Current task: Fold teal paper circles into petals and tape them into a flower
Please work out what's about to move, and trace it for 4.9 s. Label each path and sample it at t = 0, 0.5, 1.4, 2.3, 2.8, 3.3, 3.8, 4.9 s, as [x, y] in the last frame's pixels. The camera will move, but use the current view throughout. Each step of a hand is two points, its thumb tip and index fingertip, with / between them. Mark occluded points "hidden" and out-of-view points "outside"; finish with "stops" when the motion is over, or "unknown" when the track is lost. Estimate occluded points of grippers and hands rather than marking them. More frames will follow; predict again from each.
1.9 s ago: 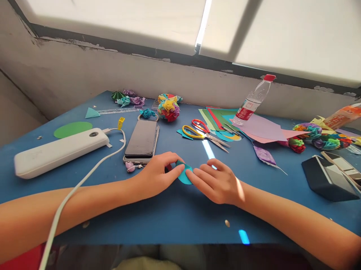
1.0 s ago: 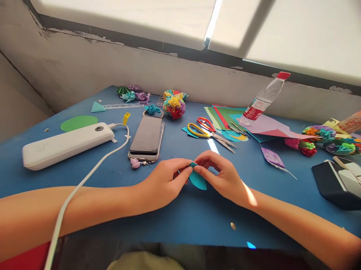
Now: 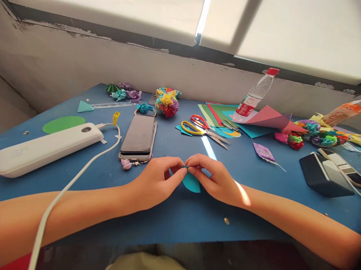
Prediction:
folded teal paper circle: [191, 181] [186, 156] [192, 160] [190, 180] [189, 179] [186, 175] [185, 175] [184, 184]
left hand: [186, 171]/[183, 180] [179, 153]/[174, 167] [184, 164]/[177, 179] [183, 179]/[172, 192] [190, 178]/[173, 196] [188, 183]/[181, 195] [189, 183]/[183, 194] [191, 170]/[180, 181]
right hand: [192, 169]/[188, 171] [192, 166]/[187, 154] [201, 161]/[192, 162] [189, 173]/[192, 176] [187, 175]/[193, 182] [189, 178]/[190, 183] [191, 178]/[192, 185] [191, 178]/[208, 186]

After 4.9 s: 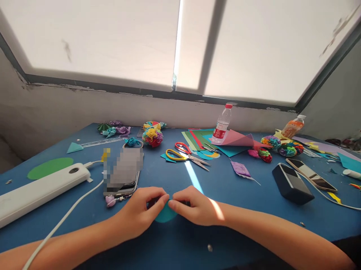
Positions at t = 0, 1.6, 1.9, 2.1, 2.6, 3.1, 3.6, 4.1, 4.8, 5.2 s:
folded teal paper circle: [165, 212] [173, 192] [174, 182] [174, 185] [166, 189] [164, 182] [168, 178] [164, 185] [165, 186] [167, 195]
left hand: [171, 196]/[163, 210] [159, 203]/[166, 195] [162, 196]/[160, 203] [166, 189]/[165, 195] [160, 182]/[161, 194] [160, 177]/[159, 175] [160, 178]/[160, 173] [166, 190]/[159, 194] [162, 189]/[156, 199] [164, 194]/[161, 200]
right hand: [170, 204]/[188, 211] [179, 190]/[194, 194] [175, 191]/[176, 177] [179, 196]/[177, 185] [175, 198]/[169, 193] [167, 193]/[164, 184] [174, 186]/[170, 180] [172, 190]/[168, 188] [167, 192]/[170, 187] [167, 189]/[179, 197]

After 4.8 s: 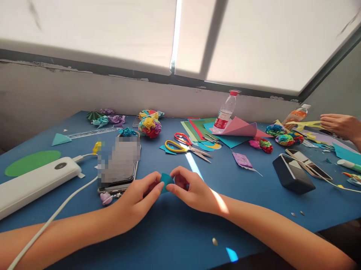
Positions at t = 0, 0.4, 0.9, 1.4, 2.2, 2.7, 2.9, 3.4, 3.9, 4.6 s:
folded teal paper circle: [166, 181] [169, 191] [167, 197] [171, 196] [171, 189] [168, 183] [167, 183] [168, 183] [168, 186] [169, 186]
left hand: [164, 185]/[157, 195] [166, 190]/[163, 196] [166, 189]/[163, 199] [169, 189]/[161, 200] [171, 195]/[168, 205] [172, 192]/[169, 201] [171, 190]/[170, 200] [170, 189]/[163, 202] stops
right hand: [169, 188]/[172, 182] [169, 185]/[182, 193] [168, 185]/[173, 192] [171, 183]/[178, 194] [172, 187]/[175, 198] [169, 187]/[170, 197] [168, 189]/[170, 199] [194, 182]/[197, 183] [184, 175]/[187, 180] [185, 175]/[191, 183]

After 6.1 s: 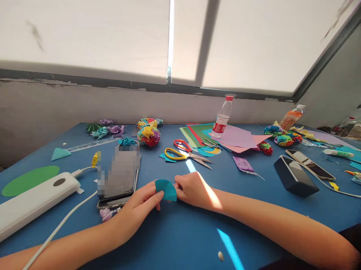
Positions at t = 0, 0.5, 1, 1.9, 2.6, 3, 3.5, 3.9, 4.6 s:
folded teal paper circle: [166, 190] [169, 195] [168, 195] [170, 199] [170, 200] [169, 202] [168, 204] [169, 208] [167, 204]
left hand: [165, 191]/[161, 208] [166, 196]/[170, 209] [168, 195]/[172, 209] [169, 199]/[176, 212] [169, 201]/[173, 217] [168, 204]/[180, 206] [165, 205]/[160, 225] [167, 208]/[161, 228] [167, 204]/[161, 222]
right hand: [176, 187]/[180, 191] [171, 193]/[178, 196] [172, 193]/[179, 196] [172, 193]/[182, 196] [170, 202]/[181, 198] [180, 189]/[184, 194] [180, 190]/[184, 195] [175, 196]/[182, 199] [180, 191]/[185, 196]

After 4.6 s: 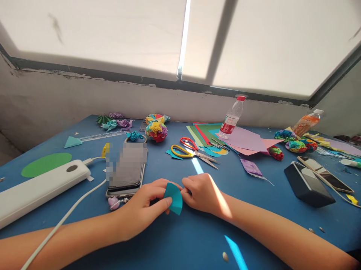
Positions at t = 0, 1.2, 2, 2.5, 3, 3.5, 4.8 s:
folded teal paper circle: [174, 198] [174, 196] [174, 182] [172, 191] [174, 208] [177, 209] [177, 205]
left hand: [173, 198]/[167, 216] [173, 196]/[169, 213] [166, 183]/[166, 172] [168, 191]/[161, 202] [169, 199]/[163, 213] [171, 201]/[170, 211] [169, 200]/[165, 211]
right hand: [186, 187]/[190, 193] [182, 191]/[188, 196] [183, 194]/[182, 194] [180, 198]/[179, 199] [177, 202]/[184, 207] [178, 196]/[190, 205] [174, 202]/[183, 211]

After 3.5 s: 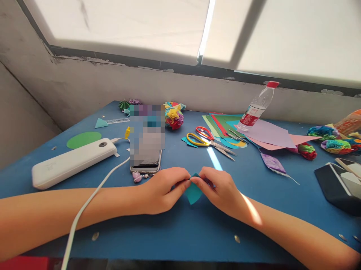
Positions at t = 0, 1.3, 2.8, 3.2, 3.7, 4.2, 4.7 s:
folded teal paper circle: [193, 190] [193, 186] [195, 171] [190, 163] [193, 168] [191, 170] [193, 174]
left hand: [188, 182]/[186, 190] [186, 181]/[182, 189] [188, 178]/[188, 189] [185, 170]/[180, 181] [189, 174]/[186, 183] [187, 170]/[177, 181] [193, 180]/[182, 193]
right hand: [195, 178]/[206, 188] [191, 183]/[198, 192] [192, 181]/[190, 182] [204, 162]/[202, 170] [193, 175]/[200, 183] [203, 182]/[193, 184] [194, 176]/[193, 177]

